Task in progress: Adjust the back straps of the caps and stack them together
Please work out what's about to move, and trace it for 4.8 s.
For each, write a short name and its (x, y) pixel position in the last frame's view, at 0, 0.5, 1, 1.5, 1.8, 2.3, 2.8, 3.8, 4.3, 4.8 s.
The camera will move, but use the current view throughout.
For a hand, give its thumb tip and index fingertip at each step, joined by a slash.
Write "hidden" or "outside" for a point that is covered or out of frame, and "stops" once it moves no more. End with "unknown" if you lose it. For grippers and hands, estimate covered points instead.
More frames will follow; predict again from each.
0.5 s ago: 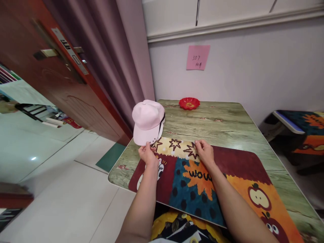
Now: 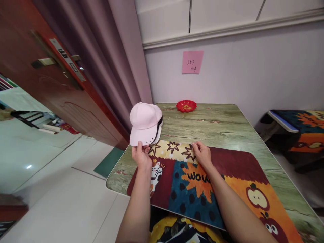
pink baseball cap: (144, 122) (182, 109) (193, 122) (195, 118) (198, 115) (190, 127) (189, 132) (190, 133) (195, 131) (194, 131)
left hand: (140, 141)/(139, 144) (169, 134)/(166, 134) (177, 132)/(173, 134) (183, 134)/(180, 133) (183, 131)/(182, 131) (173, 126)/(180, 126) (179, 132)/(178, 130) (181, 131)/(182, 132) (189, 124)/(189, 124) (190, 125)/(189, 125)
right hand: (193, 144)/(194, 150) (201, 138)/(198, 139) (211, 134)/(206, 135) (209, 124)/(207, 126) (219, 117)/(210, 117) (210, 130)/(206, 138) (206, 124)/(205, 124) (199, 121)/(198, 119) (202, 117)/(201, 120) (191, 124)/(191, 128)

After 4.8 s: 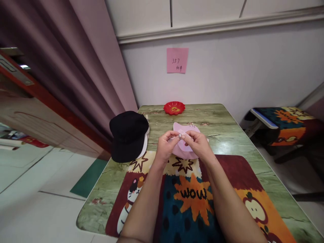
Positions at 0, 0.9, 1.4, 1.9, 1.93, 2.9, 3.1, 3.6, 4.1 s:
left hand: (181, 137)/(179, 136) (180, 135)/(177, 130) (182, 136)/(179, 131) (182, 137)/(180, 131) (182, 137)/(180, 131) (182, 138)/(181, 132) stops

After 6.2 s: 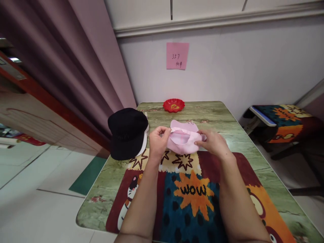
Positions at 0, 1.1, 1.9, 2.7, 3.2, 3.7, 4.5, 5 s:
left hand: (170, 129)/(169, 132) (172, 129)/(172, 133) (181, 133)/(181, 135) (187, 139)/(182, 136) (188, 137)/(185, 133) stops
right hand: (197, 141)/(197, 134) (179, 135)/(181, 131) (180, 136)/(179, 132) (185, 133)/(181, 131) (184, 134)/(185, 135) (190, 128)/(190, 131) (189, 134)/(189, 135) (188, 135)/(189, 138)

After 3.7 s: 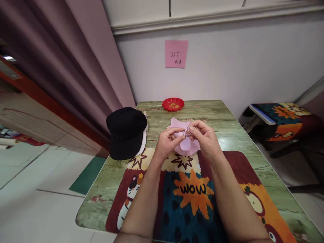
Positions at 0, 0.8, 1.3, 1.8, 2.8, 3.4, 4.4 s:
left hand: (186, 137)/(185, 132) (186, 137)/(187, 132) (187, 137)/(187, 133) (187, 137)/(184, 136) (180, 135)/(179, 137) (176, 137)/(176, 137) (176, 133)/(178, 127)
right hand: (189, 127)/(189, 130) (188, 133)/(188, 134) (187, 135)/(188, 137) (186, 134)/(188, 137) (183, 137)/(178, 133) (182, 137)/(178, 134) (182, 136)/(178, 131)

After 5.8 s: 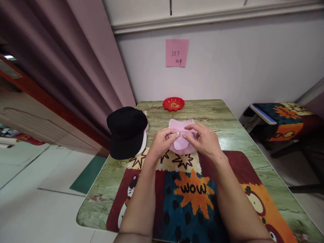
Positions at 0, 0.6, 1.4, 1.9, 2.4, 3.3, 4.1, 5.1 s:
left hand: (179, 136)/(180, 136) (179, 135)/(175, 135) (177, 136)/(174, 138) (175, 137)/(174, 139) (173, 136)/(172, 138) (179, 139)/(179, 140) (175, 135)/(177, 132) (164, 130)/(160, 129)
right hand: (186, 135)/(185, 131) (181, 137)/(179, 131) (179, 137)/(177, 134) (179, 138)/(179, 135) (183, 138)/(182, 130) (179, 139)/(181, 142) (187, 133)/(184, 133) (201, 129)/(200, 124)

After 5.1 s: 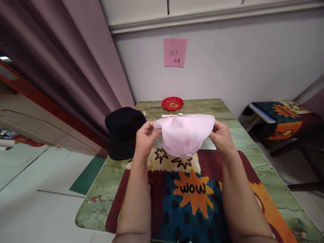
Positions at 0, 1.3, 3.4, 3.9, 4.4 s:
pink baseball cap: (184, 134) (166, 109) (214, 122) stops
left hand: (162, 130)/(159, 130) (162, 124)/(159, 120) (168, 126)/(167, 128) (130, 128)/(107, 125) (119, 131)/(116, 127)
right hand: (199, 129)/(199, 124) (194, 122)/(193, 123) unknown

